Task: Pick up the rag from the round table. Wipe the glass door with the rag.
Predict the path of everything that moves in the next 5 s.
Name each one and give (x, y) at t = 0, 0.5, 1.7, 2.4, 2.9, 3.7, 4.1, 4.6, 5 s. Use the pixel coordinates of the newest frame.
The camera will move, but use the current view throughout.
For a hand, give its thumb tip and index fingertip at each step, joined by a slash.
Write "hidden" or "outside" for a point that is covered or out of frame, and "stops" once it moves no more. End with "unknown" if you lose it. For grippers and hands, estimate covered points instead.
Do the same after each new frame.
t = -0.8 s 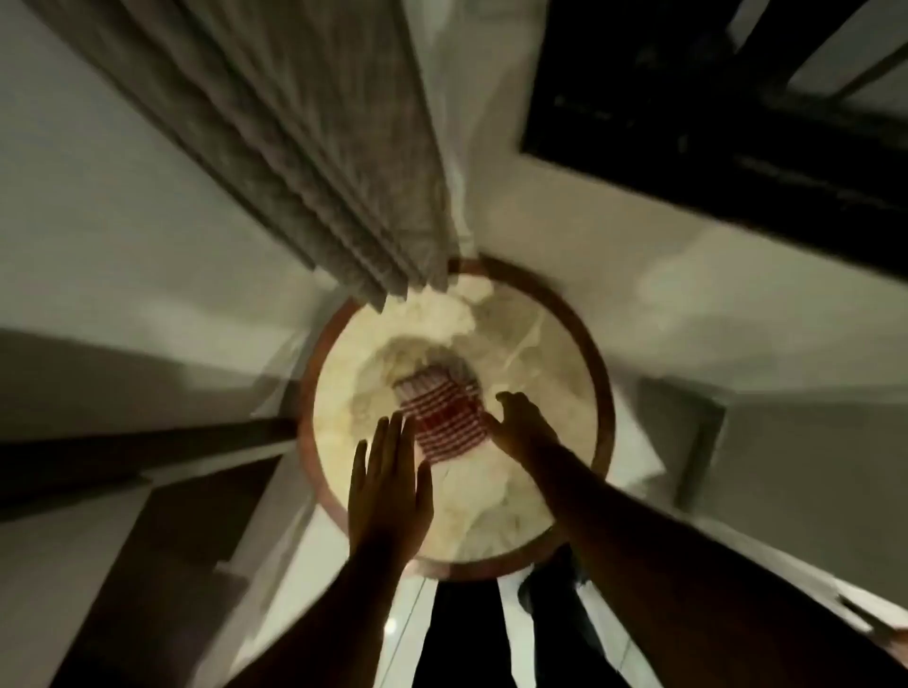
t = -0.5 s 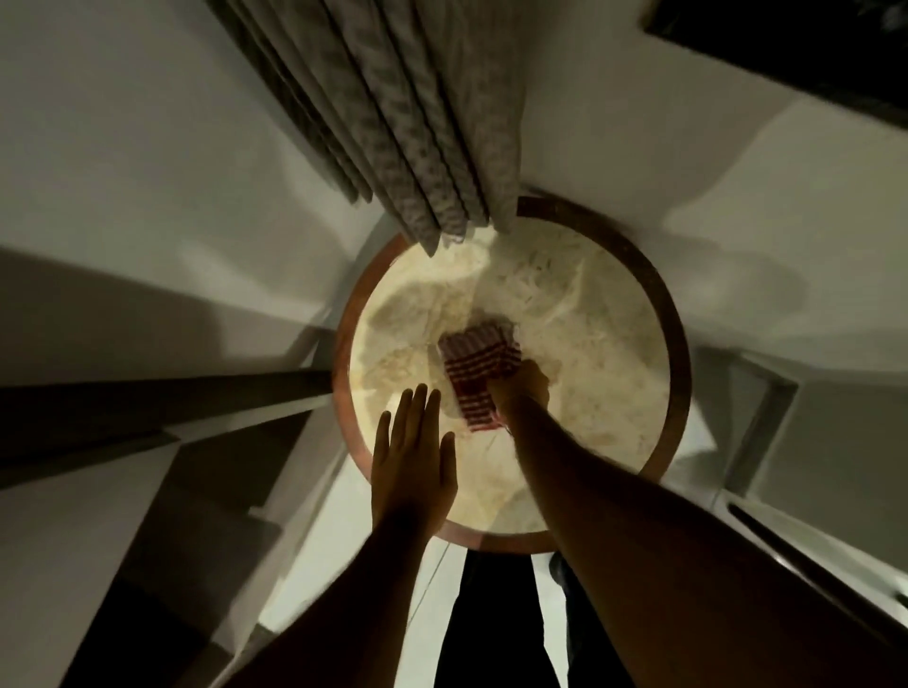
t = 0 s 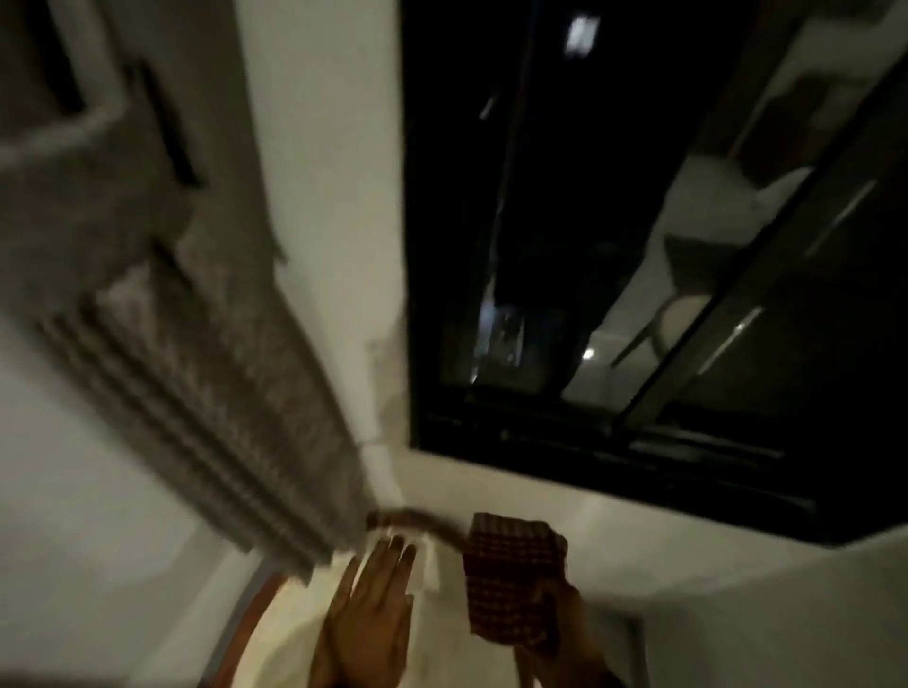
red and white checked rag: (585, 622) hidden hidden outside outside hidden outside hidden hidden
left hand: (406, 576)/(405, 544) outside outside outside outside unknown

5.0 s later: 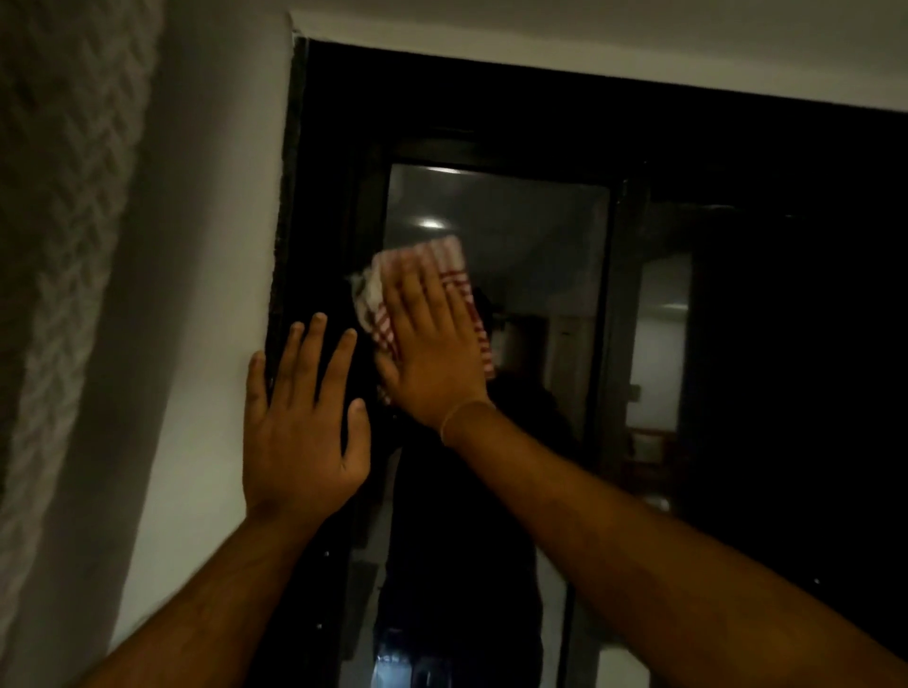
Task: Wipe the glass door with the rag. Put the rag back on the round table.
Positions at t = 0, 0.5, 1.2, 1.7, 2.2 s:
red and white checked rag: (423, 309) (481, 486) (412, 401) outside outside
left hand: (352, 395)/(335, 320) (351, 403)/(338, 324) (347, 413)/(336, 323) (287, 626)/(308, 504) unknown
right hand: (377, 343)/(393, 271) (452, 532)/(439, 456) (361, 459)/(360, 381) outside outside

